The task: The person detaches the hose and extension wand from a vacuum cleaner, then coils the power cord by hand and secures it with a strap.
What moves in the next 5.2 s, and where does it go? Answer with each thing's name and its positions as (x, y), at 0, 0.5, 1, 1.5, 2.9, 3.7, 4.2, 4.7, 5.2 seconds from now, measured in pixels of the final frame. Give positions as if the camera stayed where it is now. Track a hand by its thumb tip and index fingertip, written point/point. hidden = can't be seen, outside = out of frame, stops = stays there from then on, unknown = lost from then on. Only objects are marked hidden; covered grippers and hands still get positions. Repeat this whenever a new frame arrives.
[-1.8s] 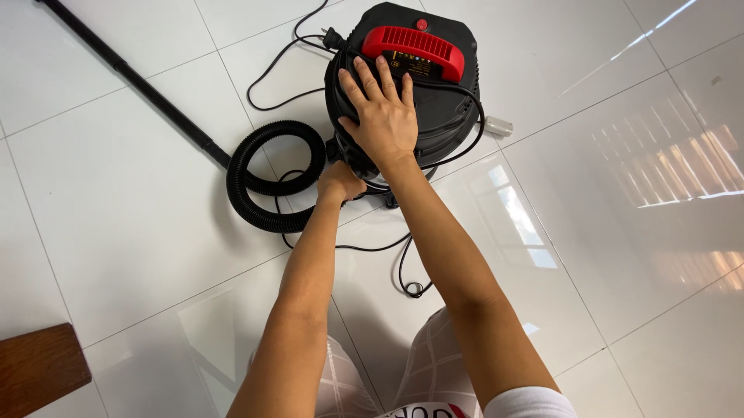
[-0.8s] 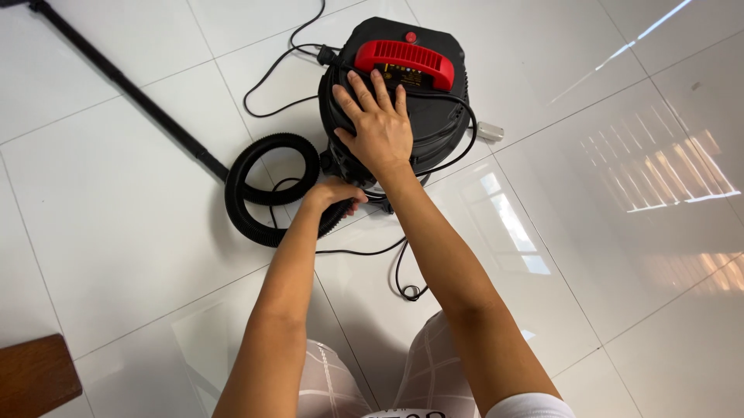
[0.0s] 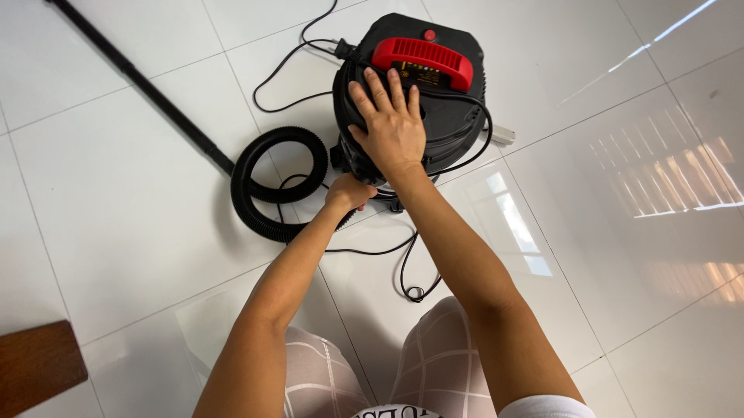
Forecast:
black and steel canister vacuum cleaner with red handle: (410, 104) (419, 97) (416, 91) (412, 83) (407, 73) (413, 64) (419, 64) (413, 61) (411, 64)
black ribbed flexible hose: (241, 186) (237, 192) (260, 208) (293, 199) (289, 183) (299, 179) stops
left hand: (371, 194)/(364, 202) (326, 235)/(321, 218) (368, 252)/(359, 221) (411, 241)/(400, 209) (422, 140)/(442, 83) (424, 139)/(443, 80) stops
right hand: (352, 130)/(351, 83) (363, 118)/(358, 71) (376, 122)/(379, 75) (429, 165)/(440, 167) (386, 170)/(388, 170) (389, 154)/(391, 163) (395, 151)/(392, 164) (391, 153)/(397, 164) (390, 156)/(396, 165)

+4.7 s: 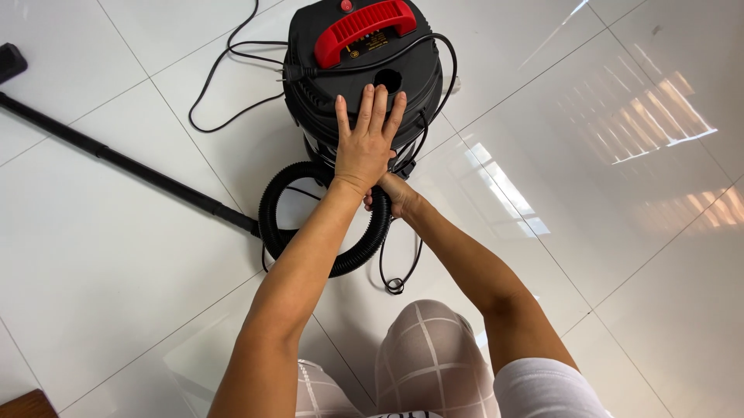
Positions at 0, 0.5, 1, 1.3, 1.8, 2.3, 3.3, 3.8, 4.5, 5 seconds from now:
black and steel canister vacuum cleaner with red handle: (363, 79) (356, 84) (325, 139) stops
black ribbed flexible hose: (269, 215) (268, 216) (282, 266) (258, 253) (225, 246) (217, 225) (218, 290) (205, 347) (279, 285) (337, 252)
left hand: (396, 152)/(403, 93) (395, 150)/(402, 94) (291, 202)/(278, 174) (275, 244)/(271, 249) (203, 221)/(226, 225) (216, 228)/(227, 227) (304, 192)/(292, 176) (154, 123)/(67, 86) (129, 230)/(161, 217) (210, 291)/(209, 275)
right hand: (360, 173)/(367, 185) (359, 176)/(367, 185) (345, 180)/(351, 184) (341, 191)/(369, 186) (245, 234)/(269, 228) (226, 286)/(234, 233) (253, 389)/(251, 343) (322, 385)/(313, 358) (366, 279)/(372, 262) (422, 239)/(420, 220)

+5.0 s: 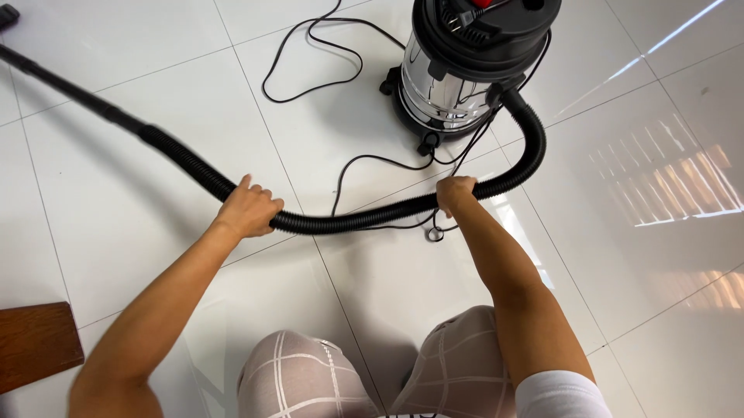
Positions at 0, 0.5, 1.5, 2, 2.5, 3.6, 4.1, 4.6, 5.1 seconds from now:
black ribbed flexible hose: (378, 216) (471, 220) (517, 226) (530, 225) (524, 233) (531, 242) (539, 247) (536, 249) (551, 254)
black extension wand with floor nozzle: (58, 84) (58, 84) (58, 84) (58, 84) (155, 75) (185, 61) (190, 69) (200, 74) (193, 81)
left hand: (265, 225)/(267, 211) (338, 195)/(338, 179) (377, 188)/(389, 176) (310, 139)/(316, 157) (307, 140)/(308, 146) (315, 143)/(315, 148) (315, 143)/(314, 149) (315, 140)/(314, 145) (292, 137)/(291, 143)
right hand: (452, 221)/(452, 206) (365, 215)/(356, 188) (334, 146)/(344, 144) (361, 166)/(362, 161) (327, 160)/(338, 165) (337, 186)/(342, 184) (339, 188)/(342, 169) (338, 183)/(341, 186) (340, 196)/(346, 194)

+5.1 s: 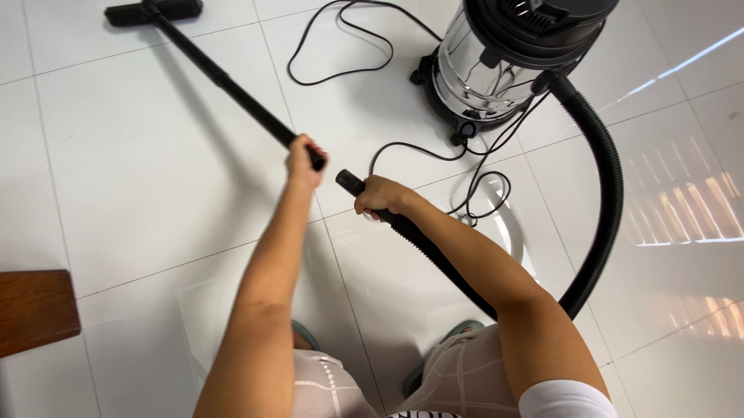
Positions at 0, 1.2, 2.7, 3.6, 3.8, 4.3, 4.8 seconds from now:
black ribbed flexible hose: (574, 297) (545, 263) (556, 273) (502, 232) (440, 228) (338, 216) (305, 184)
black extension wand with floor nozzle: (223, 80) (241, 109) stops
left hand: (311, 138)/(309, 143) (350, 148)/(354, 150) (369, 127)/(385, 153) (348, 118)/(351, 128) (325, 108)/(326, 113) (259, 117)/(223, 110) (407, 201)/(394, 177)
right hand: (357, 208)/(363, 206) (374, 161)/(384, 158) (377, 183)/(379, 181) (366, 199)/(367, 180) (388, 234)/(369, 203) (382, 241)/(373, 232) (334, 207)/(332, 189)

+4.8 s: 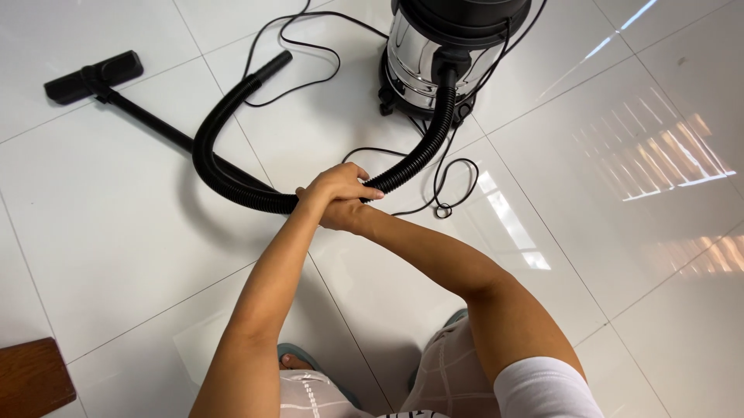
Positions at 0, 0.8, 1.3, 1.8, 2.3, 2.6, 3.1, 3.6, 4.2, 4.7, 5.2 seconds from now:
black ribbed flexible hose: (267, 202) (205, 182) (226, 165) (212, 167) stops
black power cord with plug: (439, 168) (439, 168) (439, 168) (462, 136) (581, 99) (465, 26) (414, 13) (406, 19) outside outside outside
left hand: (378, 199)/(364, 178) (285, 164)/(277, 157) (312, 145)/(293, 125) (379, 136)/(376, 114) (419, 83)/(385, 19) (390, 94)/(389, 106) (356, 61)/(371, 85) (360, 81)/(368, 106) (339, 49)/(362, 71) (335, 47)/(363, 33) (343, 44)/(358, 20)
right hand: (307, 218)/(304, 201) (380, 130)/(384, 116) (488, 83)/(500, 69) (506, 60)/(496, 68) (467, 38)/(458, 54) (440, 21)/(438, 49) (408, 46)/(406, 32) (417, 27)/(424, 32) (414, 18)/(408, 53) (387, 30)/(376, 57) (392, 23)/(371, 49)

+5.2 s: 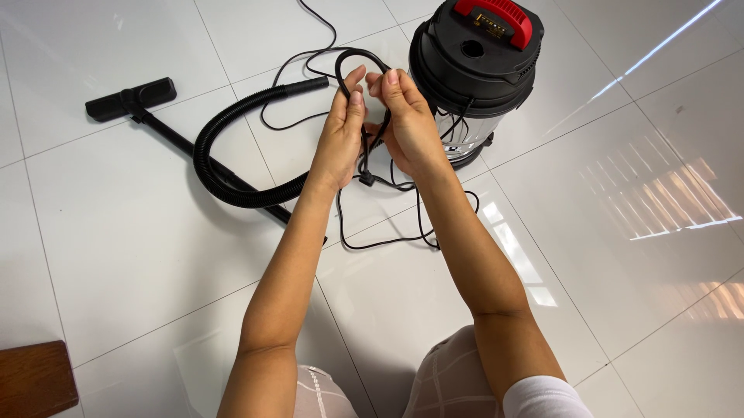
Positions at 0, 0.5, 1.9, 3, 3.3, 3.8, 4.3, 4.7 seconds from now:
black power cord with plug: (363, 53) (373, 61) (365, 126) (346, 88) (352, 93) (359, 97) (278, 119) (271, 119)
left hand: (350, 90)/(365, 68) (372, 119)/(371, 98) (355, 121)/(356, 148) (329, 87)/(342, 94) (333, 94)/(360, 137) (371, 127)/(378, 148) (248, 77)/(280, 96) (256, 81)/(268, 93)
right hand: (394, 72)/(375, 94) (408, 63)/(388, 89) (388, 117)/(376, 133) (355, 103)/(334, 125) (356, 98)/(346, 118) (363, 102)/(351, 106) (356, 201)/(361, 196) (371, 169)/(378, 161)

